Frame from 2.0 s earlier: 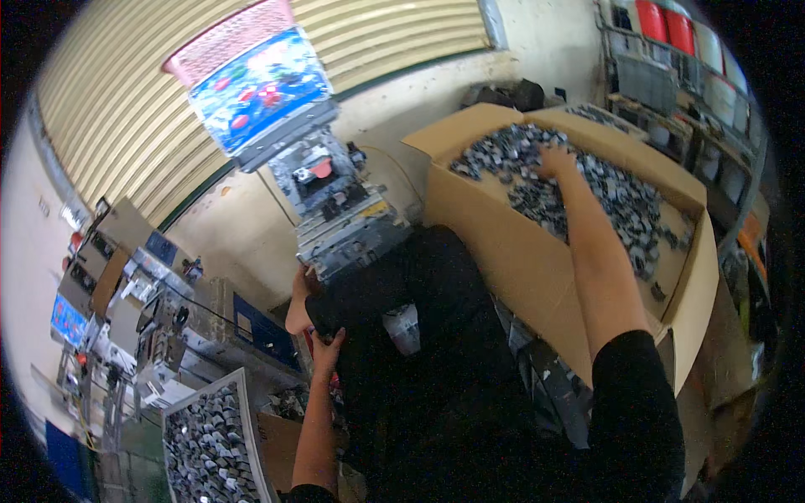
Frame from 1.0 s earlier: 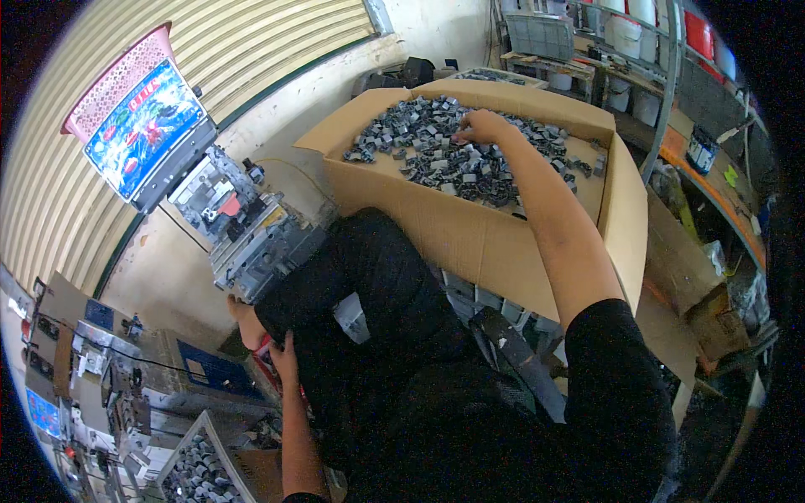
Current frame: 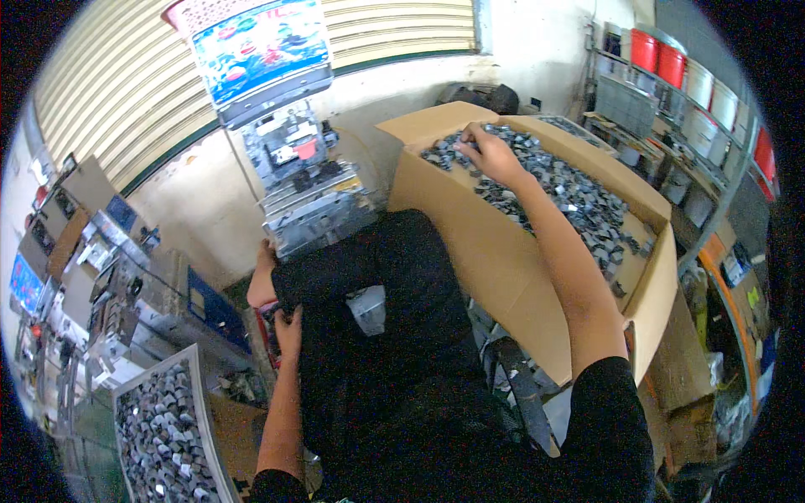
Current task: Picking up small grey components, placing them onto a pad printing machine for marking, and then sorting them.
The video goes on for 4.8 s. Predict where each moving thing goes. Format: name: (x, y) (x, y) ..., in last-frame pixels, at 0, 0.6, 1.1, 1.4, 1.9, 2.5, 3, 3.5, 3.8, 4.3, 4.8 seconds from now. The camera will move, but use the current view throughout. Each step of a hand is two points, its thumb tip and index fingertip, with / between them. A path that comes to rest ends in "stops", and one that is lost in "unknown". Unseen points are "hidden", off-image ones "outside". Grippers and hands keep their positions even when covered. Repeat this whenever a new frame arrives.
small grey plastic button cap: hidden hidden (302, 170) (290, 239) (180, 297) (162, 415) (162, 423) (124, 383) (139, 455) (163, 469) hidden
small grey plastic button cap: (459, 145) (387, 154) (334, 144) (318, 161) (314, 162) hidden hidden hidden hidden hidden hidden
left hand: (299, 304)/(292, 307) (305, 188)/(295, 175) (316, 167)/(298, 163) (299, 242)/(281, 232) (185, 302)/(171, 289) (182, 452)/(155, 382) (162, 438)/(149, 398) (134, 388)/(118, 368) (145, 454)/(133, 455) (166, 457)/(158, 463) (173, 451)/(164, 462)
right hand: (455, 146)/(466, 138) (387, 153)/(386, 148) (330, 143)/(333, 140) (315, 161)/(319, 157) (309, 163)/(317, 157) (311, 168)/(320, 157) (330, 173)/(327, 162) (335, 170)/(334, 158) unknown

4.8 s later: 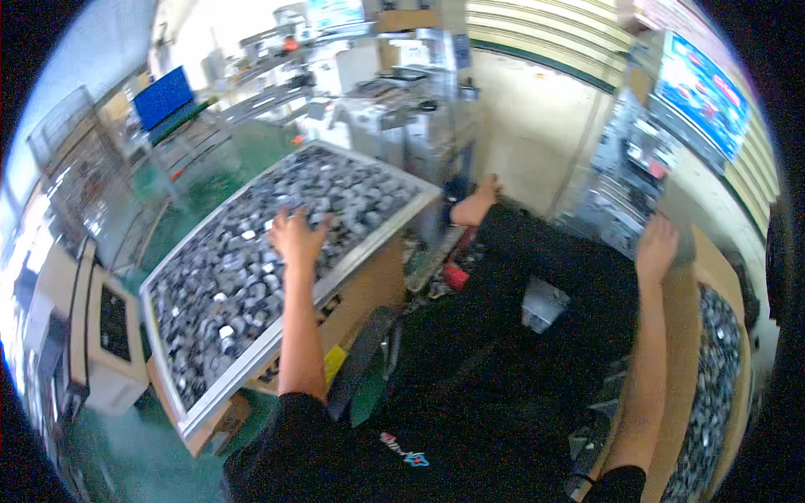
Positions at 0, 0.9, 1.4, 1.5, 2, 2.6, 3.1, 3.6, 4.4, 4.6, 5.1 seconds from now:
small grey plastic button cap: hidden hidden hidden hidden hidden hidden hidden hidden (629, 174) (617, 226) (444, 191)
small grey plastic button cap: hidden hidden hidden hidden hidden hidden (730, 323) (728, 281) (642, 198) stops
left hand: (324, 218)/(304, 214) (587, 232)/(589, 221) (642, 217)/(633, 183) (639, 210)/(628, 176) (642, 211)/(627, 170) (641, 201)/(629, 178) (644, 208)/(633, 191) (641, 204)/(631, 184) (635, 166)/(627, 175) (618, 220)/(612, 225) (441, 198)/(441, 188)
right hand: (650, 221)/(653, 215) (693, 328)/(701, 326) (711, 314)/(715, 311) (711, 314)/(716, 309) (716, 304)/(720, 300) (718, 303)/(722, 298) (731, 314)/(735, 311) (724, 279)/(729, 274) (642, 201)/(644, 196) stops

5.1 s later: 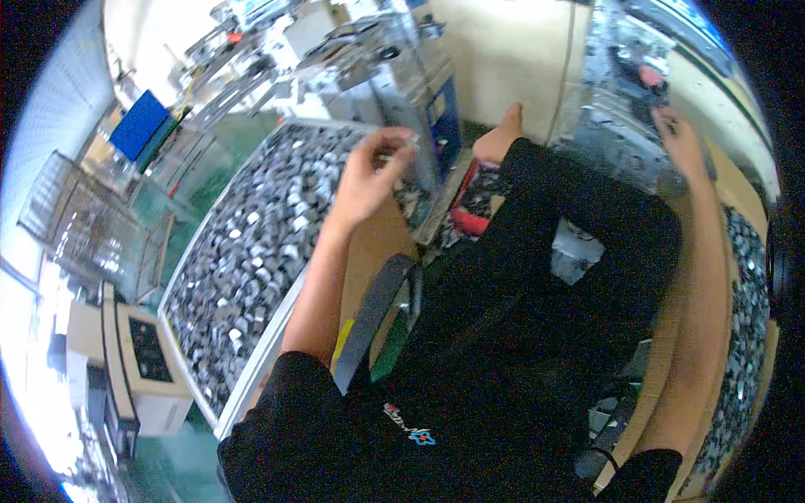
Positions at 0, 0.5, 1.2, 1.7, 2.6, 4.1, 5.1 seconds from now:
small grey plastic button cap: (410, 141) (267, 191) (270, 191) hidden hidden hidden hidden
small grey plastic button cap: (658, 114) hidden hidden hidden hidden (635, 87) (431, 72)
small grey plastic button cap: hidden hidden hidden hidden (741, 235) (660, 104) hidden
left hand: (407, 150)/(407, 138) (271, 194)/(259, 189) (283, 186)/(266, 180) (433, 278)/(435, 270) (555, 205)/(558, 198) (641, 79)/(627, 84) (413, 63)/(429, 55)
right hand: (655, 112)/(657, 111) (650, 133)/(663, 112) (639, 130)/(658, 119) (713, 195)/(716, 180) (742, 229)/(743, 228) (656, 102)/(658, 105) (666, 132)/(672, 123)

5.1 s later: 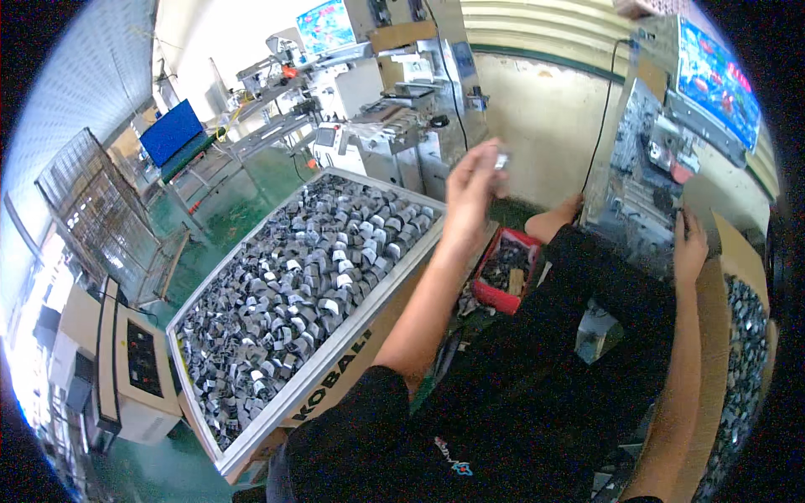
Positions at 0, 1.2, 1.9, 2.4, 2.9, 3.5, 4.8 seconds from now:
small grey plastic button cap: (502, 161) (326, 206) (315, 240) hidden hidden hidden hidden
left hand: (490, 151)/(499, 142) (315, 217)/(329, 198) (303, 244)/(314, 211) (310, 226)/(329, 201) (455, 195)/(478, 191) (642, 230)/(639, 217) (686, 206)/(663, 193)
right hand: (681, 217)/(687, 207) (683, 222)/(686, 209) (684, 221)/(687, 207) (728, 251)/(731, 237) (745, 324)/(748, 327) (752, 310)/(758, 304) (699, 213)/(704, 205)

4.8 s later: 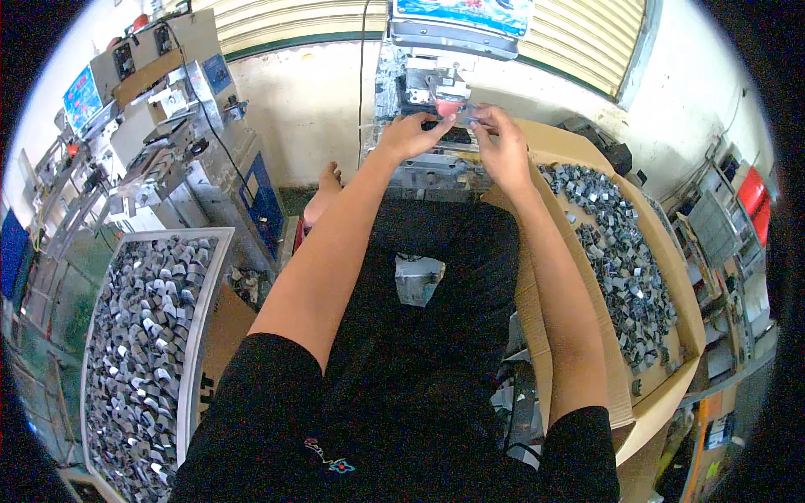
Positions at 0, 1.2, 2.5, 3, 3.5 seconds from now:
small grey plastic button cap: hidden (435, 140) (296, 253) (205, 212) (106, 336)
small grey plastic button cap: (470, 116) (455, 129) hidden hidden hidden
left hand: (458, 122)/(432, 121) (442, 151)/(429, 131) (285, 279)/(312, 209) (220, 238)/(189, 199) (108, 328)/(98, 337)
right hand: (473, 122)/(477, 112) (460, 130)/(457, 123) (443, 147)/(454, 121) (443, 152)/(458, 126) (444, 159)/(454, 136)

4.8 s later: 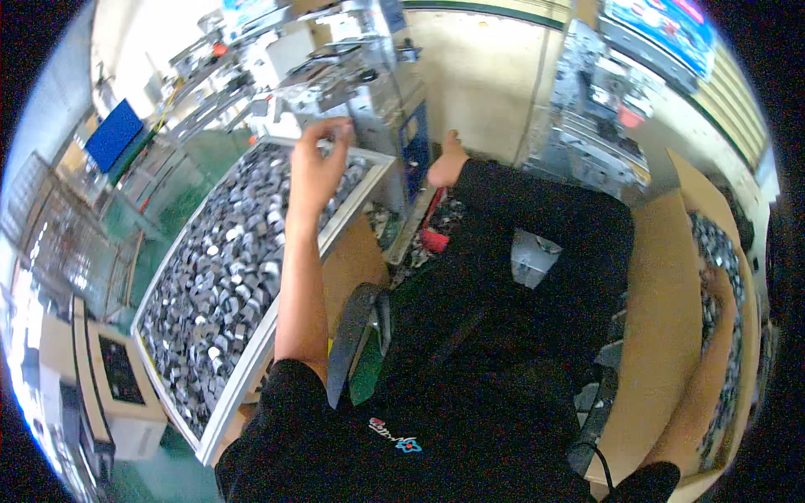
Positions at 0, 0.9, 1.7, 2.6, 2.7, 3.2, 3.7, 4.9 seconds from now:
small grey plastic button cap: hidden hidden (615, 174) (491, 224) (492, 225) (497, 228) (448, 146) (304, 167)
small grey plastic button cap: hidden (693, 288) (689, 258) (631, 173) (629, 170) (626, 172) hidden hidden
left hand: (358, 130)/(356, 124) (623, 182)/(615, 162) (611, 181)/(607, 165) (497, 229)/(489, 221) (497, 229)/(488, 221) (500, 232)/(492, 223) (451, 154)/(441, 138) (320, 166)/(299, 164)
right hand: (708, 288)/(700, 289) (684, 277)/(690, 282) (689, 259)/(693, 252) (630, 175)/(629, 169) (630, 174)/(629, 169) (624, 177)/(627, 169) (616, 211)/(632, 193) (620, 212)/(634, 196)

